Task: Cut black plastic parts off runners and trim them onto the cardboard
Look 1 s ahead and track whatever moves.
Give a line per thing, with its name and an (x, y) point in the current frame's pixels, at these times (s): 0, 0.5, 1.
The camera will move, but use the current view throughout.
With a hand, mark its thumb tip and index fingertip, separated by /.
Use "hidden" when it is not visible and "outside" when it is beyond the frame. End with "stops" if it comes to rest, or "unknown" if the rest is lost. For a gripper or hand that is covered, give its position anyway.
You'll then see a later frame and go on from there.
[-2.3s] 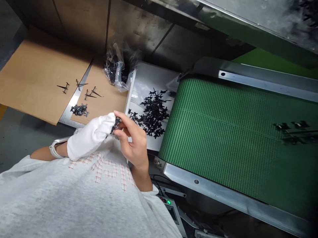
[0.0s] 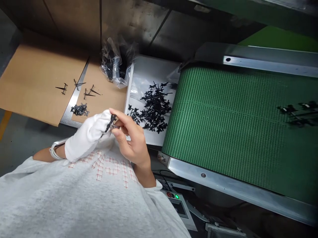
left hand: (113, 119)/(114, 129) (112, 111)/(109, 129) (113, 111)/(107, 131)

